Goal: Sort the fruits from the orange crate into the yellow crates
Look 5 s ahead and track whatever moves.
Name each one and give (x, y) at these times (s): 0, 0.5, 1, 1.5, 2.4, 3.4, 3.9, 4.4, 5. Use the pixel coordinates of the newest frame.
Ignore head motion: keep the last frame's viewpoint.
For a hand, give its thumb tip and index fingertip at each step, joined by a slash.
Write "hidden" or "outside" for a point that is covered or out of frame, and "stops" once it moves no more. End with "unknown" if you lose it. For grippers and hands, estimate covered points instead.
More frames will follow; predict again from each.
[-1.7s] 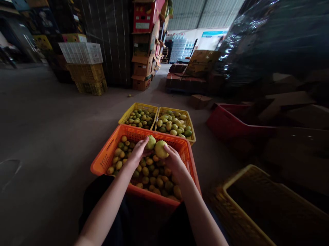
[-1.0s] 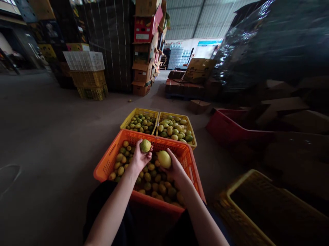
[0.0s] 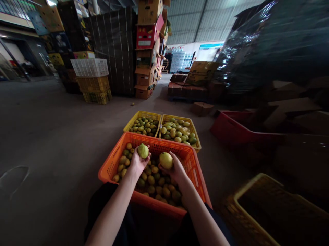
small green-yellow lemon: (143, 151) (143, 150) (141, 152) (147, 149) (149, 148) (153, 151) (151, 152) (150, 153) (153, 154)
left hand: (140, 147)/(145, 145) (140, 149)/(144, 144) (139, 148)/(142, 145) (143, 147)/(147, 144) (143, 144)/(155, 148) (161, 156)/(157, 146) (158, 150)/(155, 148) (146, 147)/(150, 150) (149, 150)/(154, 150)
right hand: (168, 152)/(167, 154) (170, 154)/(166, 155) (171, 155)/(167, 155) (168, 152)/(164, 152) (169, 147)/(164, 152) (163, 160)/(168, 150) (163, 158)/(166, 150) (172, 149)/(169, 153) (170, 150)/(166, 153)

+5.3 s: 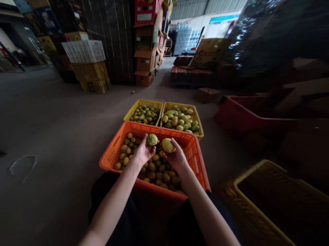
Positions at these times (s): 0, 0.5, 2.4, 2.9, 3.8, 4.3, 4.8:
large pale yellow lemon: (168, 145) (168, 144) (194, 155) (210, 127) (194, 130) stops
left hand: (147, 134)/(155, 139) (157, 138)/(153, 130) (151, 150)/(152, 153) (140, 167)/(139, 165) (136, 214)/(141, 215) outside outside
right hand: (171, 138)/(166, 142) (174, 137)/(169, 138) (201, 151)/(197, 150) (204, 126)/(207, 125) (207, 158)/(208, 147) (204, 194)/(202, 182) (180, 173)/(179, 169)

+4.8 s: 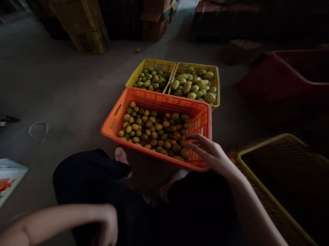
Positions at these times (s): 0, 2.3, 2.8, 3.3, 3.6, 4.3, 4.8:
large green lemon: hidden (190, 108) (201, 106) (207, 103) (199, 114) (203, 121) (211, 129)
light yellow lemon: hidden hidden hidden (164, 132) (166, 110) (175, 115) (174, 119)
right hand: (187, 143)/(185, 139) (199, 100)/(192, 103) (208, 100)/(200, 102) (215, 97)/(208, 101) (205, 109)/(201, 108) (207, 110)/(203, 109) (218, 117)/(211, 117)

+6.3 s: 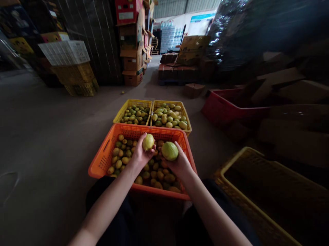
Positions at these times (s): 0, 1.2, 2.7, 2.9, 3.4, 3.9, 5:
large green lemon: (170, 151) (172, 152) (167, 148) (170, 143) (169, 139) (165, 138) (166, 139)
light yellow lemon: (148, 142) (150, 145) (150, 141) (149, 138) (151, 137) stops
left hand: (146, 134)/(152, 137) (147, 137)/(153, 137) (148, 135)/(151, 137) (157, 140)/(149, 130) (155, 141)/(150, 131) (144, 132)/(147, 132) (151, 137)/(153, 135)
right hand: (173, 142)/(166, 144) (175, 145)/(173, 145) (162, 145)/(164, 143) (162, 148)/(169, 137) (163, 146)/(170, 135) (170, 140)/(170, 136) unknown

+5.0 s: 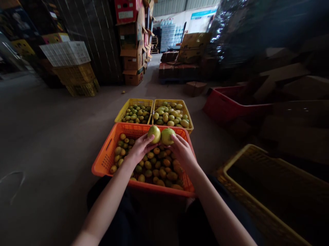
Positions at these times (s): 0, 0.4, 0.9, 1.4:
large green lemon: (168, 137) (168, 137) (174, 143) (169, 140)
light yellow lemon: (154, 134) (154, 134) (148, 139) (150, 137)
left hand: (153, 135)/(155, 133) (149, 132)/(152, 133) (145, 133)/(155, 129) (146, 133)/(149, 126)

